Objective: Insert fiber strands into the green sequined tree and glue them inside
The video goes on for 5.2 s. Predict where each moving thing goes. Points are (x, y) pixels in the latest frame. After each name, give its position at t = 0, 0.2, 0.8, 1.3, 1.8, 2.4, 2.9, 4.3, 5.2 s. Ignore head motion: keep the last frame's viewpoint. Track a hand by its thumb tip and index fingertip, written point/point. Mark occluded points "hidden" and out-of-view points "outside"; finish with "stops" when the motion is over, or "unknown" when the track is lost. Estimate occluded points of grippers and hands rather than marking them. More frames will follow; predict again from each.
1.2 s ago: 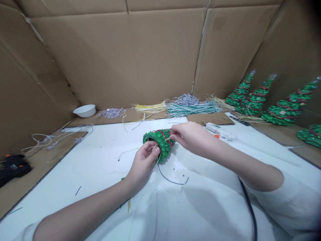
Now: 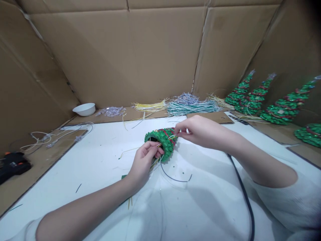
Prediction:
bunch of yellow and green fiber strands: (130, 202) (130, 202) (132, 197) (134, 194) (133, 194) (134, 192) stops
left hand: (159, 146)/(160, 147) (159, 146)/(161, 144) (161, 148)/(162, 147) (163, 152)/(167, 152) (165, 149)/(165, 153) (162, 146)/(161, 151) (160, 145)/(159, 149) (161, 146)/(159, 149) (163, 147)/(161, 146)
right hand: (181, 134)/(178, 139) (178, 135)/(179, 140) (177, 134)/(179, 139) (178, 129)/(181, 133) (179, 132)/(179, 134) (175, 137)/(177, 142) (173, 135)/(178, 140) (169, 138)/(178, 143) (168, 138)/(169, 141)

